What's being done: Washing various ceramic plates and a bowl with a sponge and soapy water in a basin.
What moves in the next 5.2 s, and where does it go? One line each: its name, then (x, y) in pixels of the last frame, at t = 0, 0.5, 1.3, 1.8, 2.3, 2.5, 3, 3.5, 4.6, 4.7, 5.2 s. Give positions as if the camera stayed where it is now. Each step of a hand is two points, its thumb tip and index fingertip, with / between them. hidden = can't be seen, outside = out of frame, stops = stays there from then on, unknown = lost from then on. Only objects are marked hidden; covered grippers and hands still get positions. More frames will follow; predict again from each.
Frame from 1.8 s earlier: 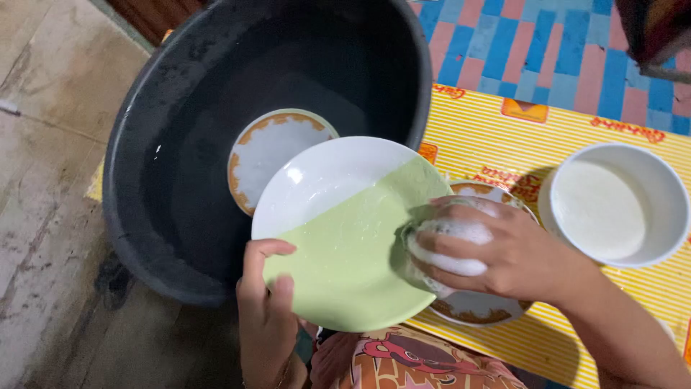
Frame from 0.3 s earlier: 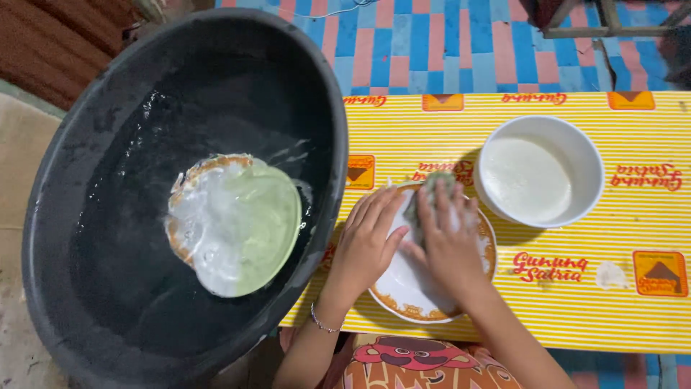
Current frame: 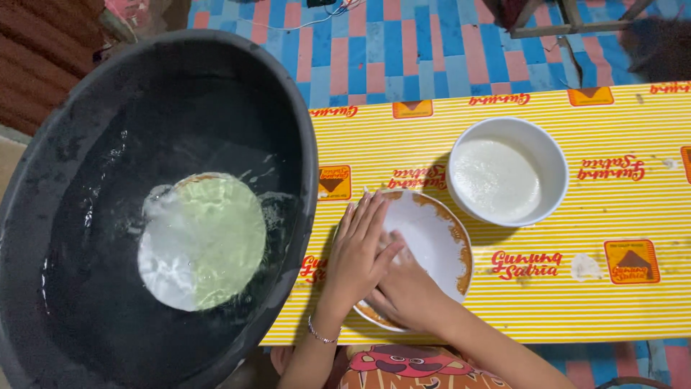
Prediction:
white plate with ornate gold rim: (404, 260) (404, 260) (404, 260) (404, 260) (409, 262) (433, 230) (629, 104) (600, 91) (391, 251) (386, 248) (400, 256)
green scouring sponge: (380, 249) (419, 233) (418, 245) (407, 240) (494, 243) (536, 239) (595, 225) (553, 142) (396, 218) (376, 234) (400, 208)
left hand: (400, 242)/(385, 198) (401, 247)/(388, 205) (397, 237)/(387, 201) (364, 240)/(343, 220) (353, 252)/(343, 247) (367, 215)/(358, 192) (526, 109)/(552, 71) (504, 108)/(536, 64) (347, 217)/(344, 212) (340, 212)/(334, 206) (352, 221)/(347, 195)
right hand: (364, 286)/(362, 239) (397, 276)/(405, 232) (410, 284)/(405, 260) (412, 272)/(392, 245) (515, 231)/(509, 208) (570, 225)/(547, 203) (667, 190)/(634, 184) (579, 88)/(576, 80) (377, 250)/(384, 201) (364, 263)/(374, 208) (384, 241)/(380, 201)

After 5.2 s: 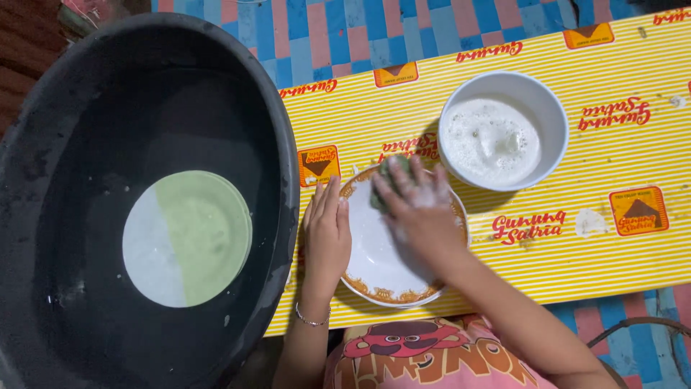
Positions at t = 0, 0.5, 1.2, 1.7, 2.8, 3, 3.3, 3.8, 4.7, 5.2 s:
green scouring sponge: (393, 184) (409, 204) (403, 193) (400, 270) (471, 144) (470, 153) (484, 164) (373, 262) (415, 211) (383, 251)
left hand: (345, 203)/(336, 176) (345, 202)/(344, 179) (385, 230)/(354, 179) (379, 219)/(353, 177) (372, 216)/(352, 178) (373, 216)/(353, 177) (371, 216)/(353, 178) (361, 209)/(355, 176) (390, 206)/(373, 168) (375, 196)/(369, 170)
right hand: (380, 220)/(371, 179) (403, 242)/(388, 204) (399, 230)/(387, 191) (414, 295)/(391, 271) (482, 131)/(471, 122) (476, 136)/(462, 131) (500, 144)/(485, 132) (378, 295)/(360, 262) (399, 239)/(402, 214) (376, 277)/(364, 232)

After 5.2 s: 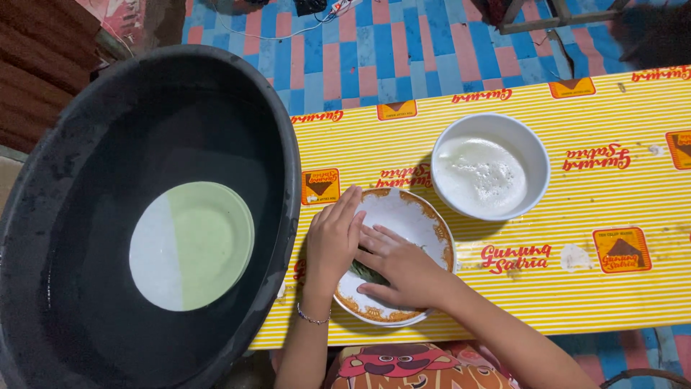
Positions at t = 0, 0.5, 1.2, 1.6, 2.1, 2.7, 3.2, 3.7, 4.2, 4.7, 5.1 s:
green scouring sponge: (369, 267) (365, 262) (368, 254) (373, 232) (396, 228) (391, 237) (386, 243) (389, 235) (383, 219) (398, 211) (393, 259)
left hand: (364, 214)/(359, 190) (376, 194)/(371, 196) (374, 190)/(373, 191) (368, 200)/(374, 199) (378, 197)/(383, 195) (376, 199)/(389, 192) (375, 195)/(390, 191) (372, 211)/(392, 201) (376, 240)/(382, 198) (372, 269)/(380, 207) (375, 273)/(379, 204)
right hand: (361, 291)/(352, 247) (366, 288)/(348, 248) (369, 284)/(351, 244) (365, 268)/(352, 229) (407, 248)/(378, 232) (412, 260)/(387, 236) (410, 278)/(385, 256) (405, 270)/(369, 232) (370, 254)/(362, 218) (406, 249)/(372, 219) (412, 301)/(380, 284)

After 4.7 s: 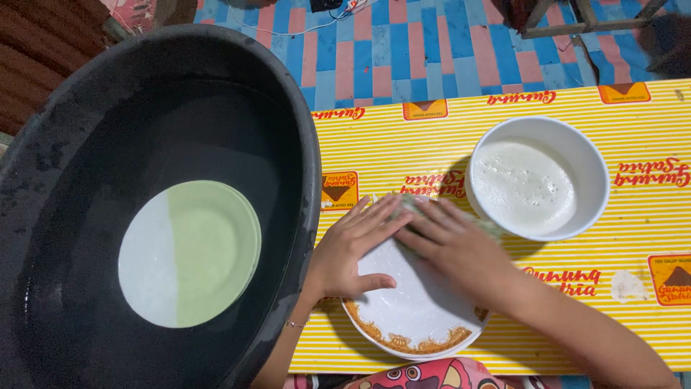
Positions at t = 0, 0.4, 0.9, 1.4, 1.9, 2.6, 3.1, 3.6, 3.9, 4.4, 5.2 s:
green scouring sponge: (426, 219) (418, 276) (423, 264) (418, 257) (408, 252) (384, 275) (386, 264) (385, 285) (419, 225) (413, 228) (402, 308)
left hand: (398, 288)/(408, 213) (402, 293)/(407, 210) (401, 284)/(400, 207) (400, 280)/(398, 205) (399, 277)/(395, 202) (398, 277)/(393, 202) (399, 276)/(394, 202) (400, 273)/(394, 202) stops
right hand: (435, 265)/(397, 227) (442, 327)/(403, 304) (440, 317)/(406, 299) (439, 316)/(397, 289) (421, 305)/(383, 252) (392, 304)/(372, 250) (390, 308)/(372, 250) (390, 320)/(372, 257) (406, 272)/(397, 219) (420, 271)/(390, 233) (434, 347)/(388, 327)

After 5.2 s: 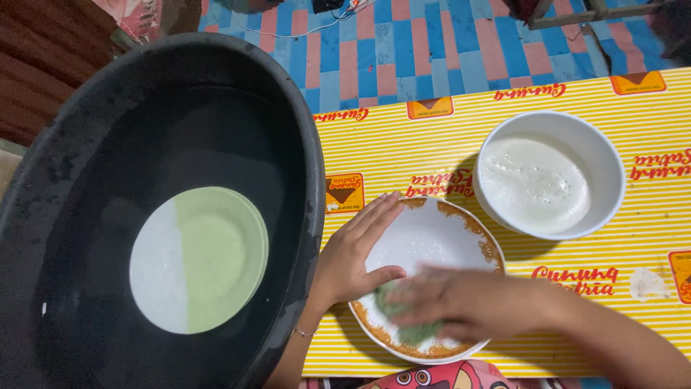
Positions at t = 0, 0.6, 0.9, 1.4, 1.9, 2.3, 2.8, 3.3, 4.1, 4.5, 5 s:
green scouring sponge: (408, 311) (423, 236) (397, 314) (413, 307) (406, 298) (392, 315) (389, 310) (388, 297) (410, 230) stops
right hand: (441, 350)/(394, 330) (449, 295)/(397, 268) (419, 345)/(377, 305) (445, 347)/(392, 311) (428, 337)/(385, 304) (410, 349)/(372, 303) (407, 338)/(372, 311) (410, 325)/(374, 296) (405, 273)/(398, 224) (410, 264)/(398, 223) (419, 266)/(394, 227)

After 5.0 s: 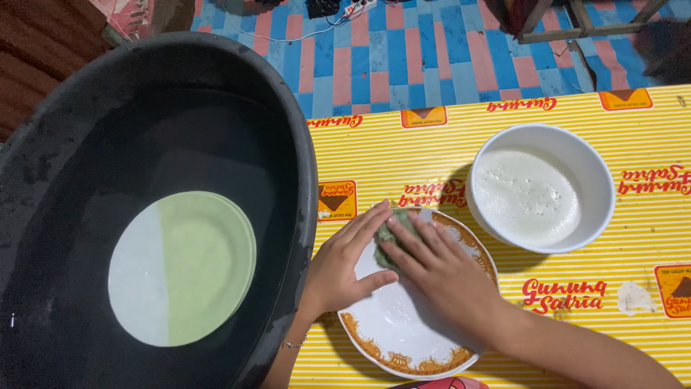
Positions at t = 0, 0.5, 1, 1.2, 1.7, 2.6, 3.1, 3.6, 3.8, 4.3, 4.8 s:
green scouring sponge: (402, 241) (416, 241) (425, 245) (386, 301) (390, 315) (419, 258) (428, 241) (425, 251) (386, 319) (397, 318) (394, 316)
right hand: (409, 277)/(384, 237) (413, 279)/(402, 236) (427, 288)/(415, 246) (405, 332)/(376, 297) (407, 343)/(382, 299) (416, 292)/(407, 249) (423, 278)/(412, 234) (422, 285)/(410, 243) (396, 349)/(375, 309) (411, 347)/(387, 299) (406, 351)/(387, 301)

